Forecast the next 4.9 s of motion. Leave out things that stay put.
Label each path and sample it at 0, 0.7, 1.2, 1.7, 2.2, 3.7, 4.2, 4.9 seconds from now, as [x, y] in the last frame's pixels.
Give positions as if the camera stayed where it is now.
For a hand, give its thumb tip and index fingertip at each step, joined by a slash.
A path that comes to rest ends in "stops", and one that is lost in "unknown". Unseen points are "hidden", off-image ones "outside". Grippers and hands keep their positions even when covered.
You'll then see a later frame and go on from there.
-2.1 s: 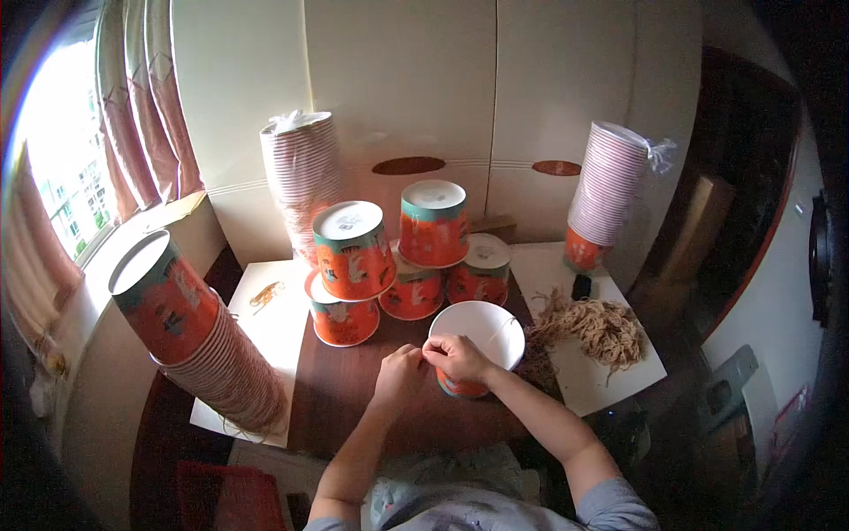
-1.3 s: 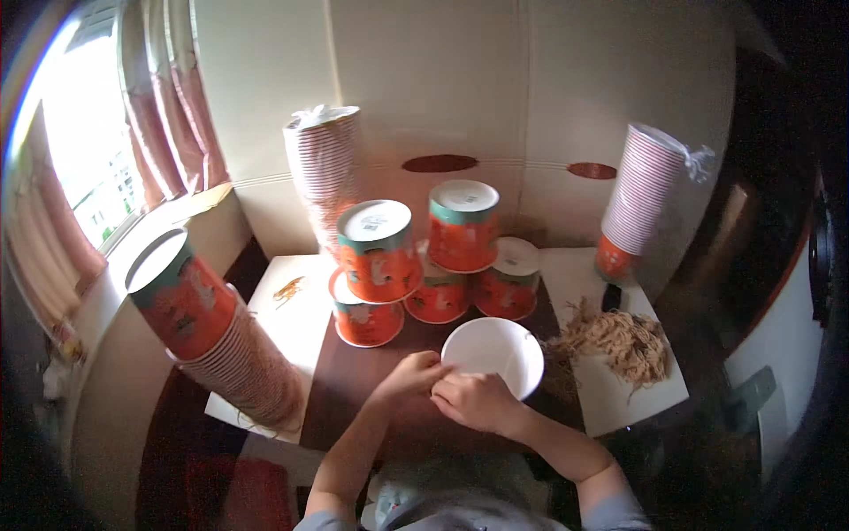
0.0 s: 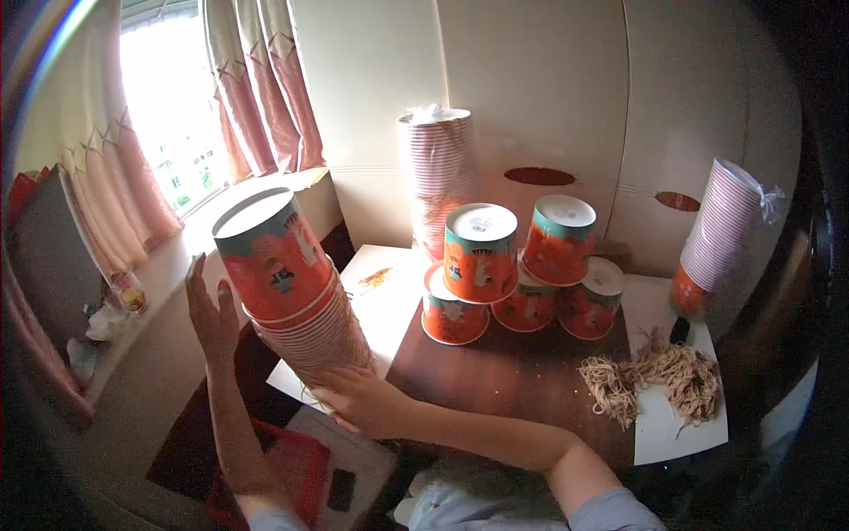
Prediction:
orange and teal paper bucket: [480, 252] [480, 252] [488, 252] [490, 307] [511, 362] [537, 371] stops
piece of tan twine: hidden hidden hidden hidden hidden [597, 297] [584, 299] [577, 312]
left hand: [219, 279]/[200, 255] [454, 527]/[478, 496] outside [445, 347]/[403, 296] [471, 345]/[477, 346] [508, 361]/[512, 343] [550, 369]/[549, 352] [517, 362]/[519, 358]

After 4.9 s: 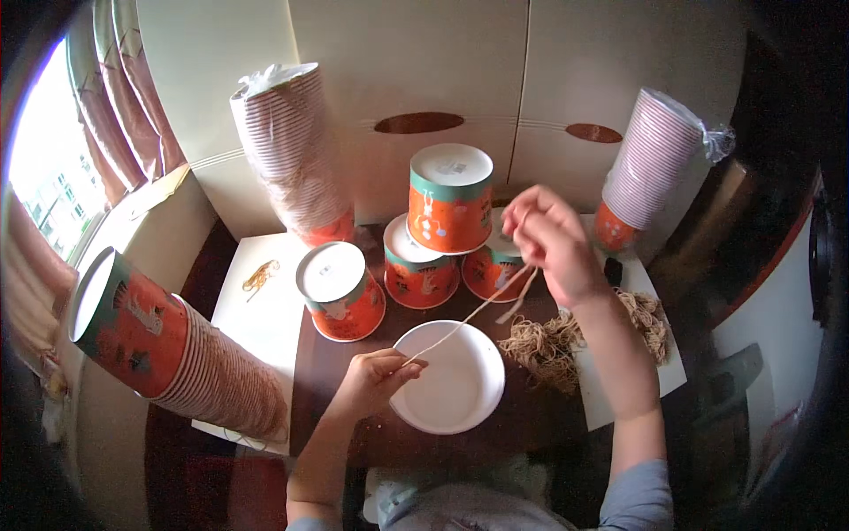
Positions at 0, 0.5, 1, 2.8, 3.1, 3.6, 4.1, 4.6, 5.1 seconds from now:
piece of tan twine: [480, 308] [426, 396] [426, 406] [393, 407] [387, 410] [402, 397] [398, 397] [388, 398] [387, 406]
left hand: [419, 369]/[421, 361] [398, 377]/[390, 365] [397, 406]/[389, 390] [366, 413]/[362, 415] [315, 403]/[317, 408] [394, 397]/[396, 392] [384, 394]/[386, 393] [385, 402]/[377, 397] [373, 409]/[368, 403]
right hand: [521, 214]/[514, 216] [400, 381]/[404, 356] [399, 400]/[403, 393] [414, 409]/[405, 396] [425, 400]/[424, 394] [393, 379]/[397, 372] [407, 408]/[410, 401] [392, 409]/[394, 398] [395, 401]/[395, 390]

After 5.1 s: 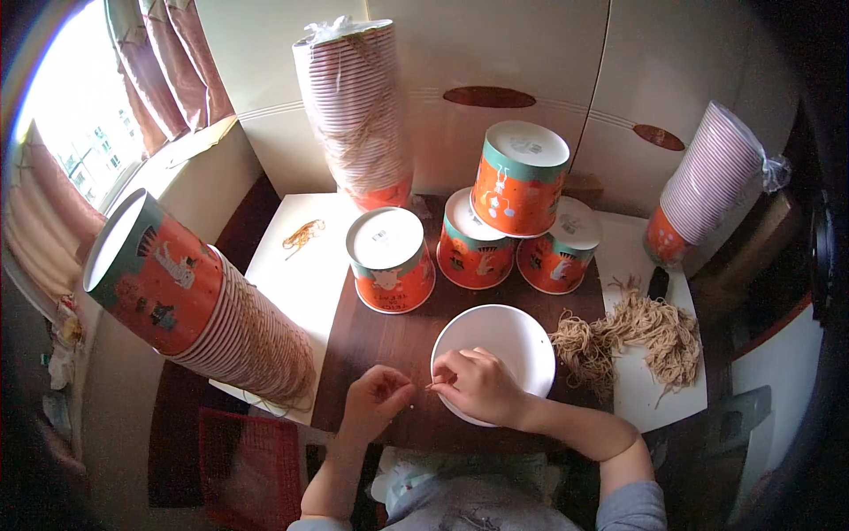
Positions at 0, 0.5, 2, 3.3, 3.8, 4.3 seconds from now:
left hand: [411, 388]/[407, 382] [425, 392]/[421, 383] [427, 381]/[437, 385] [416, 378]/[411, 375] [432, 386]/[431, 385] [430, 394]/[426, 383]

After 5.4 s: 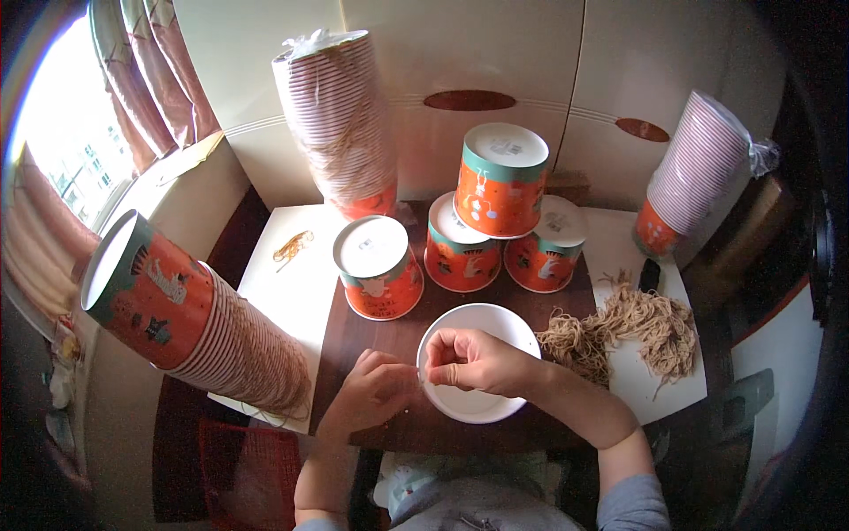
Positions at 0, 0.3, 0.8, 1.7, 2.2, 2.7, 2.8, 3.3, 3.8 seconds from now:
orange and teal paper bucket: [479, 362] [487, 374] [484, 371] [483, 364] [510, 392] [518, 396] [518, 396] [518, 396] [511, 396]
piece of tan twine: [424, 376] [425, 383] [429, 391] [555, 374] [578, 384] [537, 406] [529, 395] [495, 399] [505, 411]
left hand: [410, 391]/[411, 377] [415, 395]/[416, 382] [424, 391]/[417, 382] [467, 332]/[465, 295] [462, 402]/[456, 360] [508, 410]/[515, 396] [495, 401]/[499, 391] [470, 382]/[468, 378] [468, 363]/[470, 351]
right hand: [426, 378]/[430, 369] [422, 381]/[427, 371] [427, 385]/[429, 376] [670, 320]/[666, 290] [652, 358]/[628, 362] [621, 378]/[590, 396] [583, 387]/[569, 395] [482, 380]/[483, 360] [489, 369]/[488, 361]

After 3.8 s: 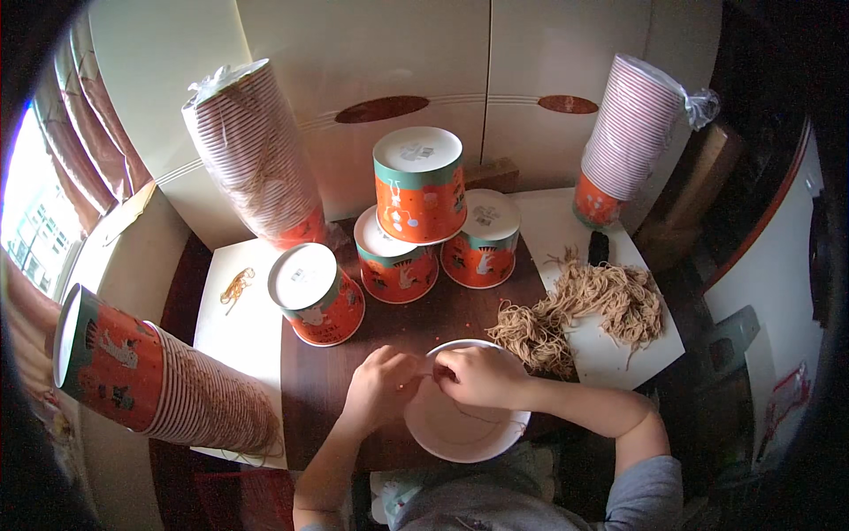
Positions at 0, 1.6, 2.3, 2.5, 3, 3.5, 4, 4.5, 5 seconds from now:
orange and teal paper bucket: [467, 401] [465, 351] stops
piece of tan twine: [467, 416] [458, 369] [448, 397] [440, 391] [444, 386] [472, 335] stops
left hand: [418, 375]/[417, 363] [407, 407]/[412, 402] [382, 381]/[385, 387] [416, 388]/[420, 375] [432, 400]/[430, 394] [420, 398]/[417, 394] [424, 402]/[413, 396] [421, 415]/[415, 407] [423, 412]/[418, 401]
right hand: [441, 377]/[439, 369] [454, 391]/[449, 381] [461, 404]/[453, 396] [453, 393]/[444, 388] [451, 390]/[443, 385] [438, 436]/[444, 432] [438, 403]/[439, 392] stops

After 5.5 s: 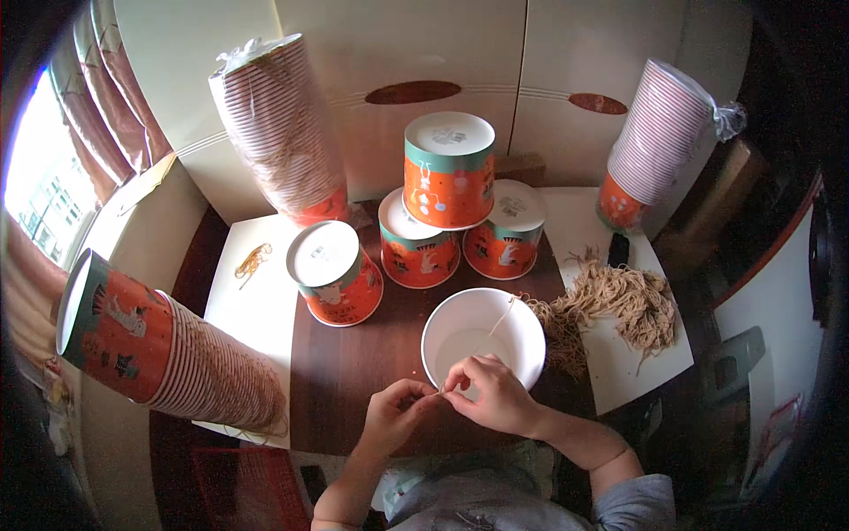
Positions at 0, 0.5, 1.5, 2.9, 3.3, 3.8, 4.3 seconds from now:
orange and teal paper bucket: [483, 345] [483, 347] [481, 345] [475, 345] [476, 345] [473, 341] [475, 380]
piece of tan twine: [497, 325] [499, 328] [504, 330] [506, 335] [482, 354] [471, 381] [516, 363]
left hand: [433, 398]/[429, 392] [429, 395]/[433, 395] [438, 392]/[436, 388] [440, 396]/[437, 384] [441, 393]/[434, 387] [440, 401]/[442, 387] [419, 371]/[410, 370]
right hand: [449, 393]/[455, 382] [458, 400]/[451, 379] [454, 386]/[456, 379] [454, 393]/[458, 386] [460, 371]/[474, 355] [473, 379]/[487, 355] [432, 442]/[429, 431]

